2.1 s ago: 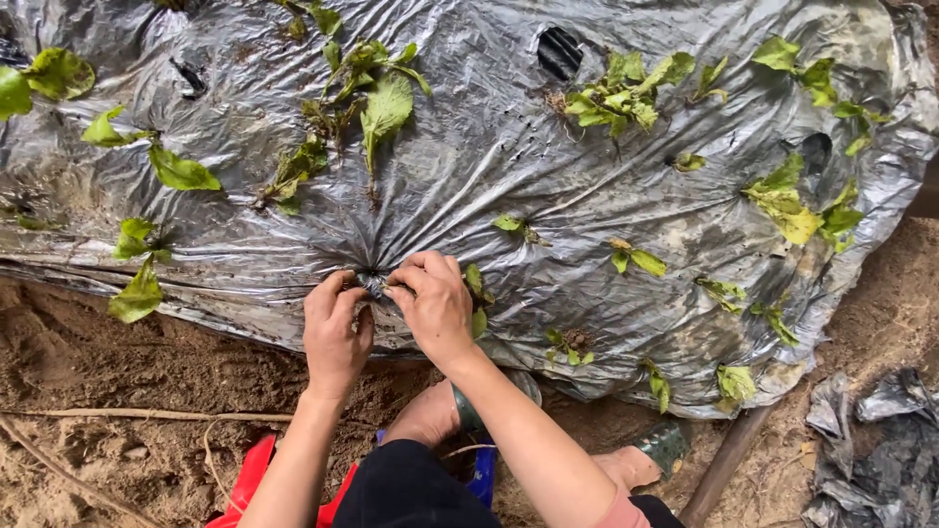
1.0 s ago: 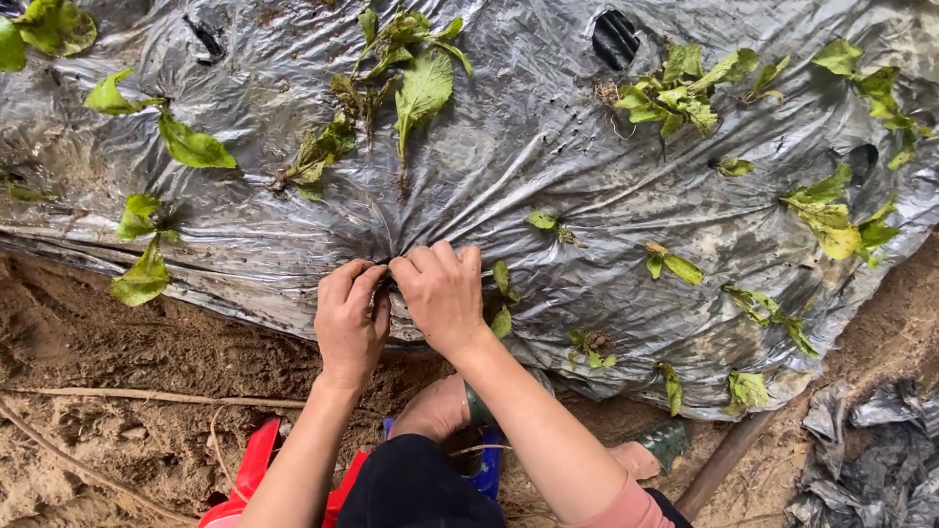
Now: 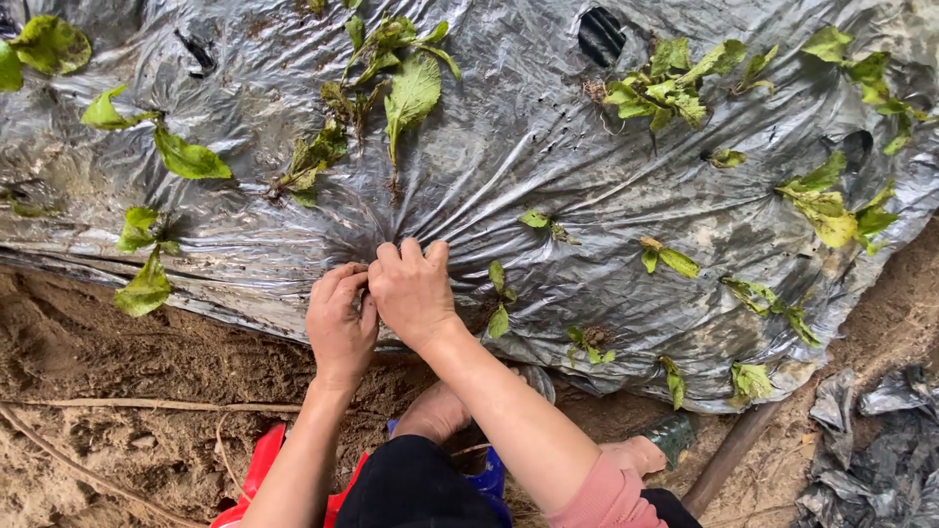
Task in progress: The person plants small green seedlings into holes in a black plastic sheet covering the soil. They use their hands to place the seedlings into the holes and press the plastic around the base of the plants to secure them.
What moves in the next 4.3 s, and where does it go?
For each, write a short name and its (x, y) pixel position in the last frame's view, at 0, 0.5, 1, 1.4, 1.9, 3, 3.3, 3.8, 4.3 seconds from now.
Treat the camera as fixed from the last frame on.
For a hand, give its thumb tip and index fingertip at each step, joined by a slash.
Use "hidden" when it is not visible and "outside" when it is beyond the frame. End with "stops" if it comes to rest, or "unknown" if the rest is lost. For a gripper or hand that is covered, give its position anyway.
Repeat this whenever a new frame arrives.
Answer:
broad-leafed green seedling: (408, 103) (404, 101) (469, 150) (546, 238) (521, 208) hidden hidden hidden (562, 150)
left hand: (366, 288)/(368, 279) (392, 164)/(376, 157) (412, 193)/(405, 187) (426, 223)/(429, 210) (427, 183)/(426, 169) (428, 178)/(418, 160) (429, 177)/(418, 157) (430, 175)/(420, 153) (425, 199)/(431, 157)
right hand: (381, 275)/(385, 276) (438, 339)/(438, 312) (474, 279)/(473, 257) (493, 244)/(491, 230) (472, 227)/(472, 199) (432, 269)/(437, 251) (437, 269)/(442, 253) (444, 268)/(445, 251) (518, 186)/(518, 182)

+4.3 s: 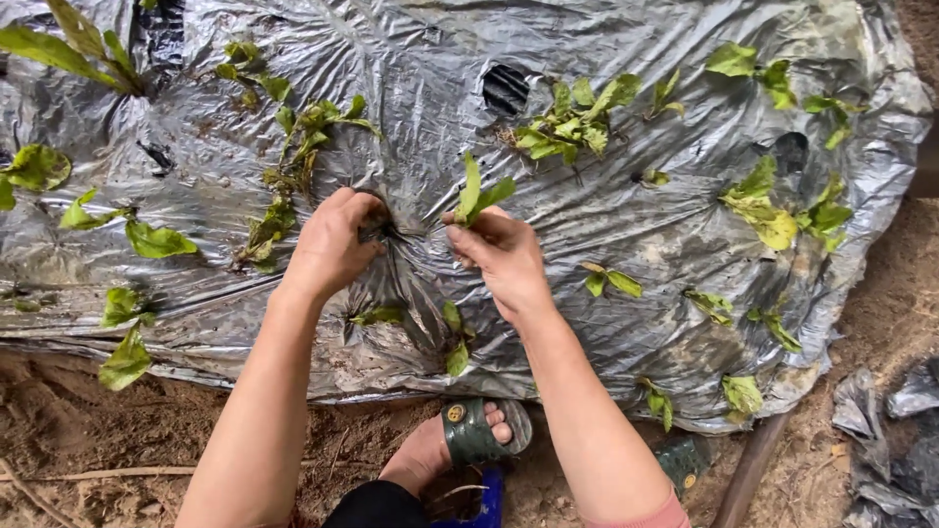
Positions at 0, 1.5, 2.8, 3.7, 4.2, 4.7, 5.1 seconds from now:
broad-leafed green seedling: (477, 197) (360, 255) (343, 240) stops
wilted dark green seedling: (266, 232) (266, 232) (342, 346) hidden hidden (295, 441) (306, 379)
left hand: (380, 251)/(379, 213) (362, 269)/(374, 204) (301, 344)/(298, 337) (269, 322)/(248, 317) (267, 320)/(245, 317) (239, 332)/(225, 321) (316, 402)/(319, 388)
right hand: (446, 232)/(449, 229) (389, 232)/(389, 242) (366, 364)/(363, 351) (325, 392)/(322, 375) (323, 394)/(324, 379) (334, 424)/(329, 416) (336, 395)/(329, 372)

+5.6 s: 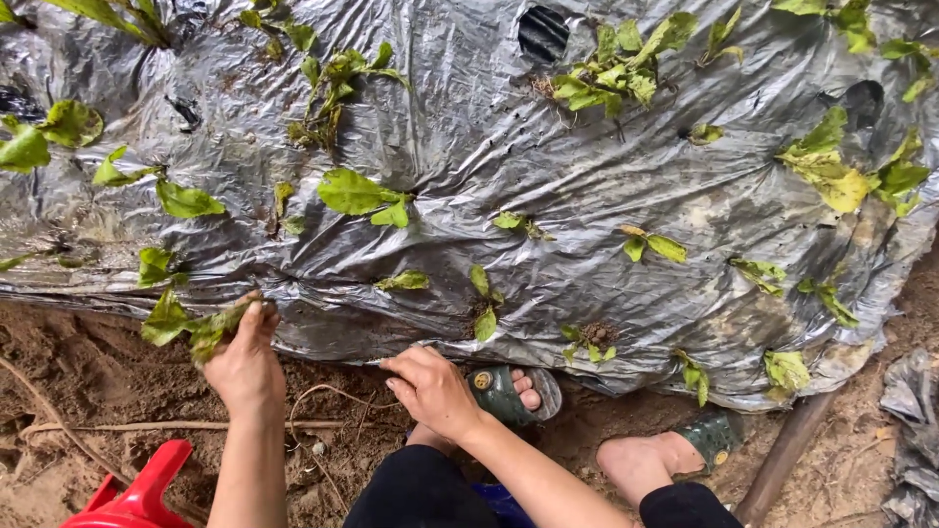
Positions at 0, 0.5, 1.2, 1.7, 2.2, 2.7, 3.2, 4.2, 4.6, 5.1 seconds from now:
wilted dark green seedling: (220, 324) (245, 309) (272, 311) (333, 287) (318, 300) (271, 298) (284, 296) (291, 296) (287, 288) (282, 285)
left hand: (252, 303)/(249, 304) (277, 279)/(256, 282) (294, 282)/(277, 287) (304, 296)/(271, 265) (302, 300)/(302, 295) (259, 311)/(262, 289) (277, 306)/(279, 290) (288, 309)/(286, 291) (281, 291)/(286, 278) (283, 286)/(278, 277)
right hand: (389, 381)/(383, 364) (392, 376)/(386, 360) (399, 376)/(392, 363) (401, 374)/(395, 359) (401, 373)/(397, 359) (407, 372)/(399, 359) (411, 371)/(405, 357) stops

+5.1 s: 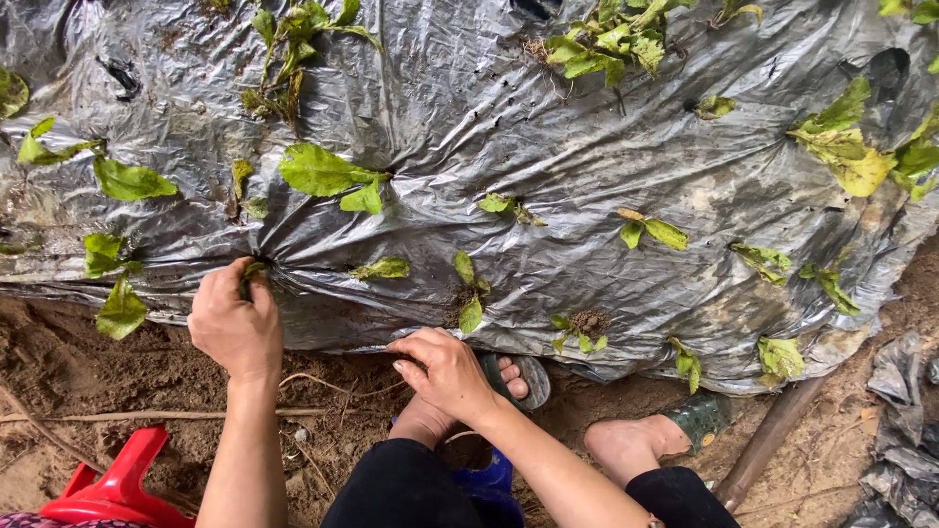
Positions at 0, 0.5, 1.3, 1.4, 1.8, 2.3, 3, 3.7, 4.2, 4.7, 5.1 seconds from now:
broad-leafed green seedling: (335, 176) (335, 176) (335, 176) (335, 176) (335, 176) (335, 176) (345, 172) (356, 169) (385, 186) (411, 194) (347, 176)
small yellowish-green seedling: (244, 189) (244, 189) (244, 189) (244, 189) (244, 189) (244, 189) (434, 281) (462, 331) (464, 344) (469, 345) (391, 370)
left hand: (254, 275)/(247, 266) (263, 283)/(255, 278) (266, 270)/(258, 264) (271, 271)/(258, 265) (250, 277)/(241, 272) (262, 279)/(250, 266) (406, 309)/(404, 307) (370, 208)/(326, 159) (373, 178)/(373, 155) (383, 204)/(398, 183) (222, 181)/(234, 173)
right hand: (397, 363)/(391, 348) (394, 364)/(388, 350) (385, 370)/(378, 357) (395, 370)/(388, 355) (397, 367)/(391, 352) (386, 376)/(379, 361) (420, 335)/(421, 329) (441, 337)/(439, 328) (436, 352)/(437, 338) (445, 353)/(444, 344) (398, 362)/(391, 347)

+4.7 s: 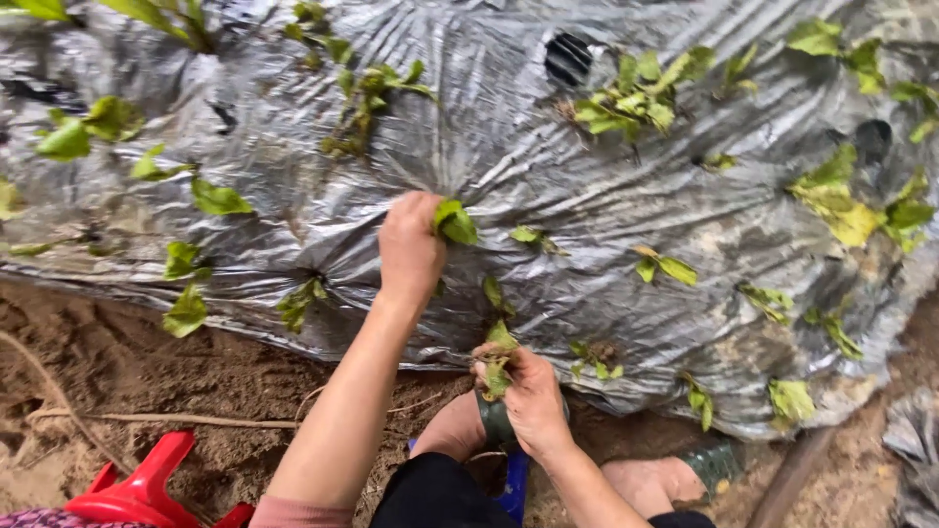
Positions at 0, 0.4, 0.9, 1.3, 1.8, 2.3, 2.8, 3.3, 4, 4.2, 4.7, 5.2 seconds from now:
broad-leafed green seedling: (453, 223) (401, 203) stops
small yellowish-green seedling: (497, 359) (428, 378) hidden hidden hidden hidden hidden hidden (321, 279) (262, 225) (283, 187) (314, 188)
left hand: (428, 230)/(443, 214) (294, 203)/(305, 197) (317, 202)/(316, 194) (320, 190)/(318, 185) (313, 188)/(314, 183) (318, 186)/(308, 176) (329, 188)/(312, 167) (324, 190)/(312, 171) (360, 283)/(353, 272) (291, 222)/(290, 216) (308, 199)/(297, 196) (330, 190)/(317, 194)
right hand: (475, 365)/(474, 357) (432, 371)/(428, 356) (386, 274)/(389, 270) (395, 273)/(398, 271) (392, 275)/(396, 272) (390, 272)/(396, 280) (390, 273)/(397, 280) (385, 277)/(385, 274) (382, 283)/(374, 271) (406, 305)/(395, 288) (415, 341)/(407, 329) (412, 348)/(404, 337)

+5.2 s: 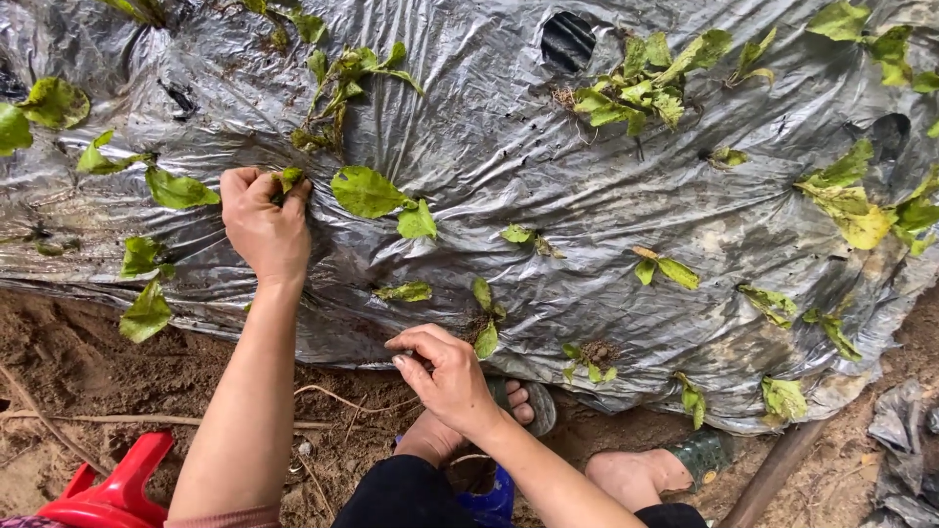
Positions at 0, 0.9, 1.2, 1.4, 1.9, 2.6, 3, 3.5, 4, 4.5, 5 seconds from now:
bunch of leafy green seedlings: (638, 87) (638, 87) (638, 87) (638, 87) (638, 87) (638, 87) (640, 107) (650, 249) (618, 245) (628, 249) (627, 254)
left hand: (306, 181)/(291, 186) (264, 167)/(266, 164) (255, 193)/(258, 209) (207, 229)/(214, 232) (184, 297)/(168, 262) (567, 175)/(599, 120) (605, 142)/(624, 126) (600, 253)/(605, 219) (580, 306)/(580, 284) (611, 279)/(607, 279) (609, 315)/(614, 292)
right hand: (397, 356)/(388, 344) (745, 431)/(740, 396) outside outside (854, 512)/(873, 402) (676, 224)/(672, 190) (697, 241)/(698, 211) (728, 264)/(722, 253) (612, 269)/(624, 261) (633, 251)/(644, 291) (621, 314)/(618, 298)

